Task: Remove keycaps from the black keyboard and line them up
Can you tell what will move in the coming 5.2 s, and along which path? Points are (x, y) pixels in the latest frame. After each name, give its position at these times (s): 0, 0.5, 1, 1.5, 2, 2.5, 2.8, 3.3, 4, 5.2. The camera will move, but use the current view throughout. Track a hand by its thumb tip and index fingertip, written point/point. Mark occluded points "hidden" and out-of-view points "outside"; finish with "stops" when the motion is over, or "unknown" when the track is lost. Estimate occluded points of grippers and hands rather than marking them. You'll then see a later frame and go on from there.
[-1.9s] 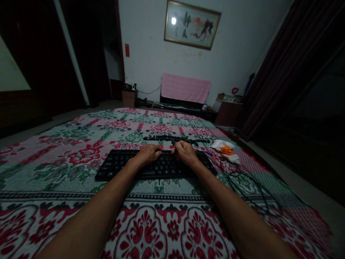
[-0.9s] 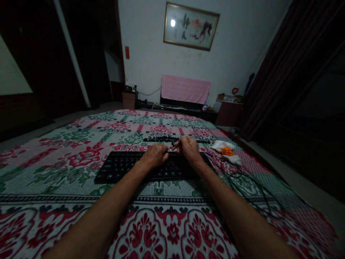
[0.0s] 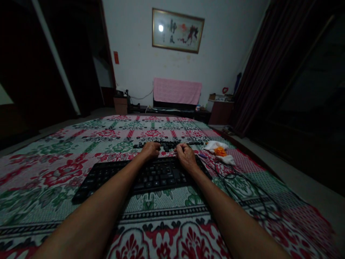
left hand: (157, 152)/(161, 148) (160, 146)/(157, 149) (158, 148)/(155, 150) (158, 149)/(155, 150) unknown
right hand: (179, 146)/(176, 150) (179, 146)/(176, 149) (179, 146)/(175, 149) (178, 146)/(175, 150) (178, 147)/(175, 149) (178, 147)/(175, 149) (178, 147)/(175, 150) (181, 146)/(177, 147) (162, 147)/(164, 146) (164, 145)/(163, 143)

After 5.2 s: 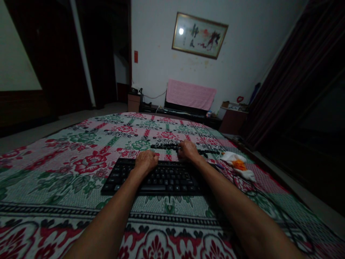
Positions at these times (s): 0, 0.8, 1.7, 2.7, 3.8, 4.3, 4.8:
left hand: (157, 156)/(156, 160) (158, 159)/(156, 164) (162, 161)/(160, 164) (163, 162)/(161, 166) (164, 165)/(162, 164) stops
right hand: (181, 149)/(180, 147) (181, 152)/(180, 158) (179, 160)/(177, 164) (179, 158)/(178, 163) (184, 161)/(181, 162) (181, 164)/(179, 163) (179, 161)/(177, 162)

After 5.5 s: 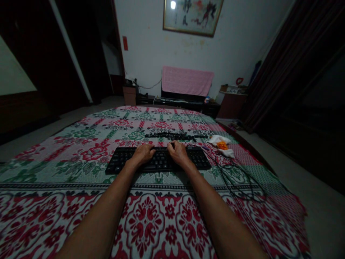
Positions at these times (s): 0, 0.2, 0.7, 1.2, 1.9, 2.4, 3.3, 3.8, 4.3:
left hand: (154, 151)/(154, 149) (154, 151)/(154, 148) (154, 151)/(155, 149) (154, 151)/(154, 149) (155, 151)/(155, 150) (155, 151)/(155, 149) (155, 151)/(155, 147) (165, 152)/(168, 150) (162, 149)/(164, 145)

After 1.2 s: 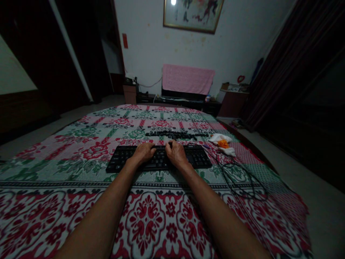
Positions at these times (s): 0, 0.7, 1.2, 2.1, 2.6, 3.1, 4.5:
thin metal prying tool: (170, 145) (169, 144) (172, 143) (174, 141) (171, 142) hidden (168, 137)
black keycap: hidden hidden (174, 142) (176, 140) (170, 145) (172, 138) (168, 134)
left hand: (155, 149)/(155, 147) (155, 149)/(155, 148) (155, 149)/(155, 147) (155, 149)/(156, 146) (165, 150)/(168, 148) (163, 147)/(165, 144) (151, 146)/(153, 143)
right hand: (167, 144)/(167, 144) (167, 144)/(166, 146) (169, 142)/(168, 144) (172, 138)/(172, 139) (172, 136)/(171, 139) (173, 139)/(170, 138) (169, 137)/(169, 135)

